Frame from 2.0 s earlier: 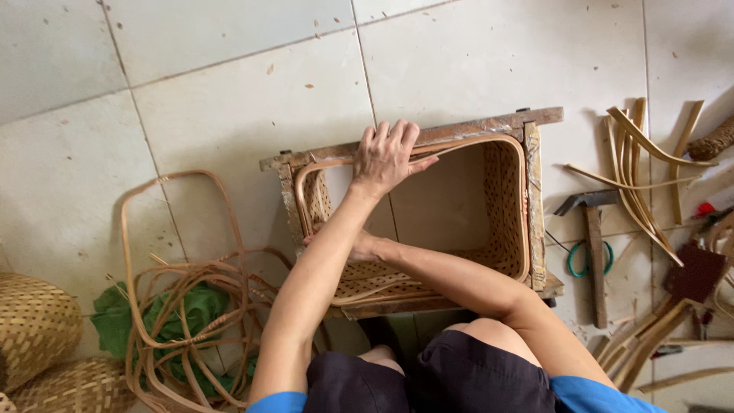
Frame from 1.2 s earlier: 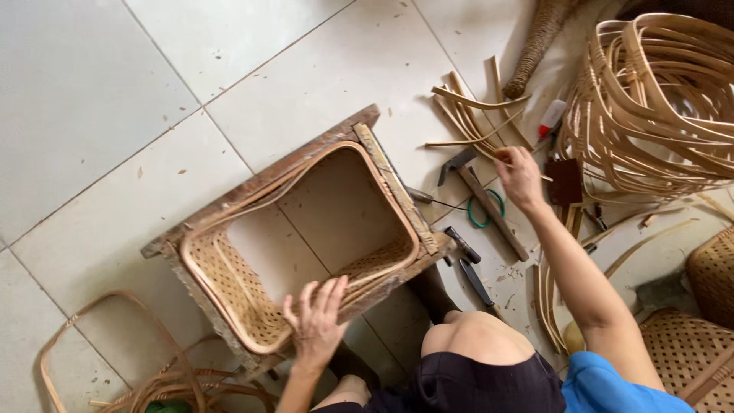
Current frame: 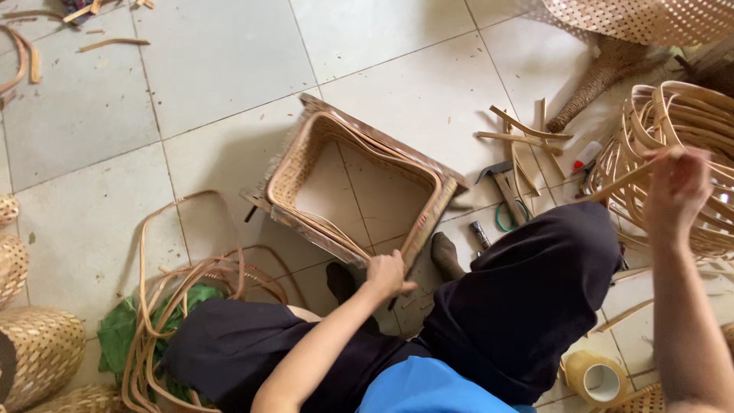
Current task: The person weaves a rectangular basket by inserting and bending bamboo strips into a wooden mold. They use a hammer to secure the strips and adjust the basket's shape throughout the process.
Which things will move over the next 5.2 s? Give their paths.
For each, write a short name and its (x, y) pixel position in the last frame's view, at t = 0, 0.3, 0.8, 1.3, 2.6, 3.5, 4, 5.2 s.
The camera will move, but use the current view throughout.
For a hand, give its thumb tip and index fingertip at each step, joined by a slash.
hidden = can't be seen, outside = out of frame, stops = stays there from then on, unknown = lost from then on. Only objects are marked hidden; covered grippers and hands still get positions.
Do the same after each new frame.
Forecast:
woven basket in wooden mold: (358, 189) (366, 201) (369, 211) (374, 212) (362, 216) (362, 216) (362, 216) (359, 226)
long bamboo strip: (625, 180) (507, 197) (360, 218) (334, 209) (409, 212) (406, 212) (404, 212) (379, 187)
long pale bamboo strip: hidden hidden (514, 181) (514, 181) (514, 181) (514, 181) (514, 181) (527, 198)
left hand: (415, 290)/(392, 262) (442, 265)/(428, 238) (293, 173)/(307, 181) (298, 175)/(307, 180) (425, 218)/(424, 214) (409, 220)/(405, 219) (414, 207)/(413, 208) (405, 286)/(404, 276)
right hand: (660, 155)/(656, 157) (512, 53)/(511, 55) (312, 157)/(317, 171) (307, 162)/(312, 175) (335, 129)/(345, 134) (336, 171)/(331, 162) (335, 176)/(333, 159) (548, 241)/(551, 237)

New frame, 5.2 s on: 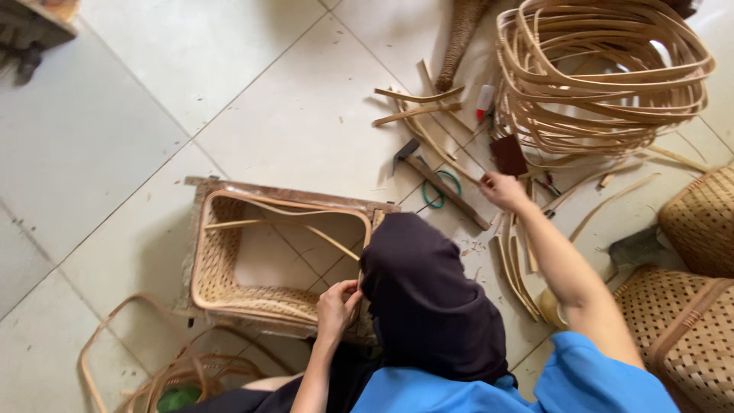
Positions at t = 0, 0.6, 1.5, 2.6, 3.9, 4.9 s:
woven basket in wooden mold: (287, 258) (277, 246) stops
long pale bamboo strip: (442, 153) (395, 197) (431, 159) (242, 140) (239, 256) (294, 250)
left hand: (360, 291)/(356, 281) (421, 399)/(421, 384) (435, 382)/(432, 373) outside/(495, 411) (339, 253)/(336, 250) (325, 233)/(316, 227)
right hand: (475, 185)/(478, 180) (358, 162)/(353, 155) (456, 202)/(459, 194) (279, 154)/(278, 150) (193, 230)/(211, 224) (237, 233)/(245, 225)

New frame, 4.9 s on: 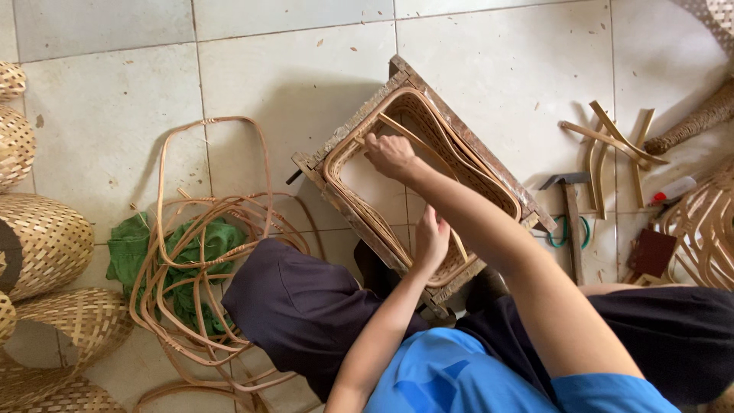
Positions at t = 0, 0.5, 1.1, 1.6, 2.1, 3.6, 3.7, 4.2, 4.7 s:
woven basket in wooden mold: (421, 189) (422, 183) (427, 112) (421, 118) (430, 157) (432, 161) stops
long pale bamboo strip: (442, 212) (437, 155) stops
short bamboo strip: (606, 140) (606, 140) (606, 140) (606, 140) (606, 140) (550, 187) (525, 190) (484, 189) (481, 193)
left hand: (447, 209)/(442, 198) (420, 190)/(413, 173) (330, 168)/(326, 147) (411, 202)/(412, 167) (435, 217)/(422, 217) (432, 251)/(439, 223) (432, 250)/(440, 222) (435, 247)/(440, 222) (446, 139)/(438, 125)
right hand: (368, 150)/(377, 147) (418, 302)/(420, 269) (495, 198)/(475, 178) (482, 194)/(484, 190) (500, 236)/(500, 231) (595, 89)/(581, 85) (549, 96)/(531, 99) (494, 108)/(486, 118) (484, 114)/(480, 125)

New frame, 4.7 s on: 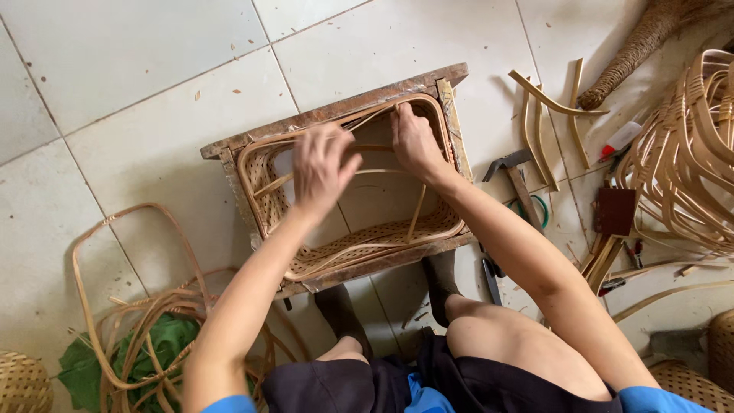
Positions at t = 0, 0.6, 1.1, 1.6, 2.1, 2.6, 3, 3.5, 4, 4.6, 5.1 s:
short bamboo strip: (422, 193) (422, 193) (548, 139) (566, 194) (566, 194) (566, 194) (566, 194) (566, 194) (566, 194) (566, 194) (575, 196)
knife with wooden handle: (493, 287) (493, 287) (493, 287) (493, 287) (515, 307) (518, 283) (493, 107) (471, 63) (454, 37) (517, 197) (516, 250)
left hand: (360, 157)/(347, 144) (335, 116)/(336, 114) (324, 135)/(317, 131) (316, 135)/(311, 131) (320, 132)/(319, 123) (327, 130)/(321, 126) (330, 128)/(325, 124) (332, 128)/(325, 125) (335, 127)/(324, 119) (348, 168)/(344, 159) (396, 269)/(386, 239)
right hand: (397, 112)/(397, 122) (398, 117)/(399, 129) (512, 145)/(516, 151) (488, 266)/(499, 256) (502, 286)/(506, 265) (498, 221)/(470, 220) (425, 110)/(417, 108) (412, 91)/(401, 85) (392, 96)/(409, 86) (491, 142)/(496, 157) (514, 187)/(526, 182)

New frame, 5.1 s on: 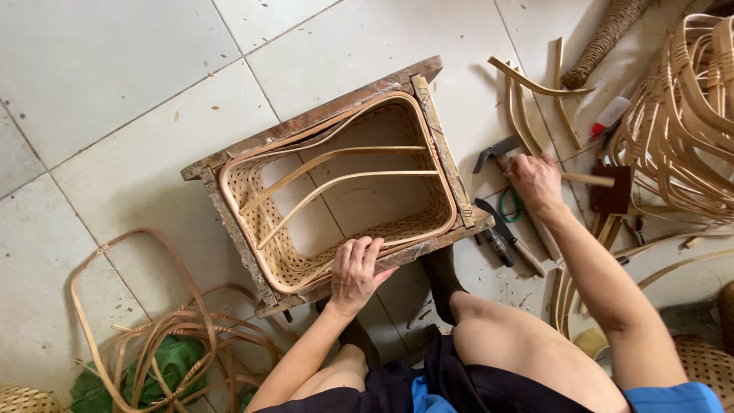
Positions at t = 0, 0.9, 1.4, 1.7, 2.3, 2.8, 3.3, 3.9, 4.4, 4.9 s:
short bamboo strip: (568, 176) (403, 188) (407, 185) (408, 186) (395, 160) stops
short curved bamboo strip: (537, 89) (537, 89) (537, 89) (537, 89) (537, 89) (534, 94) (395, 169) (378, 191) (379, 193) (366, 198)
left hand: (392, 268)/(378, 239) (391, 266)/(379, 245) (343, 129)/(335, 112) (339, 125)/(334, 119) (349, 196)/(344, 180) (369, 279)/(355, 247) (372, 273)/(359, 249) (342, 164)/(327, 144) (326, 125)/(320, 114) (311, 131)/(313, 120)
right hand: (506, 173)/(518, 166) (375, 108)/(373, 115) (374, 117)/(377, 121) (378, 123)/(378, 124) (382, 117)/(382, 103) (492, 74)/(498, 72) (382, 85)/(368, 96) (360, 124)/(362, 132) (361, 134)/(365, 136) (356, 140)/(350, 126)

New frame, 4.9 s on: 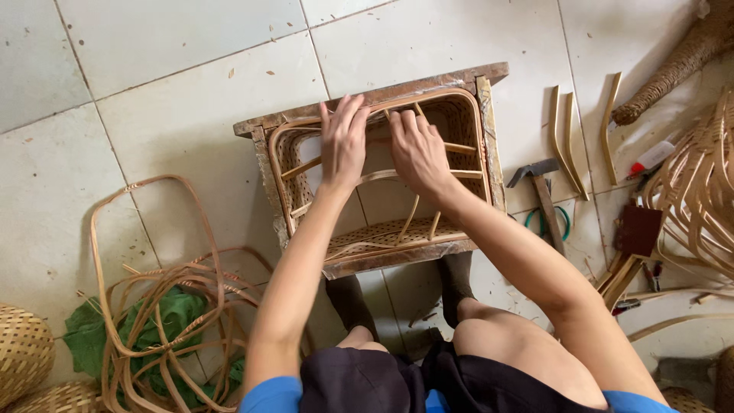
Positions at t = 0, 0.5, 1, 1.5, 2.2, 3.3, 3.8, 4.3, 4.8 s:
short curved bamboo strip: (417, 193) (414, 175) stops
left hand: (360, 120)/(366, 109) (370, 265)/(356, 234) (371, 264)/(358, 236) (378, 260)/(358, 237) (379, 266)/(364, 243) (379, 265)/(364, 245) (352, 150)/(336, 131) (386, 120)/(365, 90) (379, 121)/(365, 95)
right hand: (402, 137)/(400, 123) (380, 254)/(369, 232) (381, 257)/(371, 235) (380, 255)/(372, 231) (384, 256)/(375, 242) (396, 269)/(377, 241) (381, 174)/(379, 164) (366, 279)/(345, 247) (358, 268)/(347, 253)

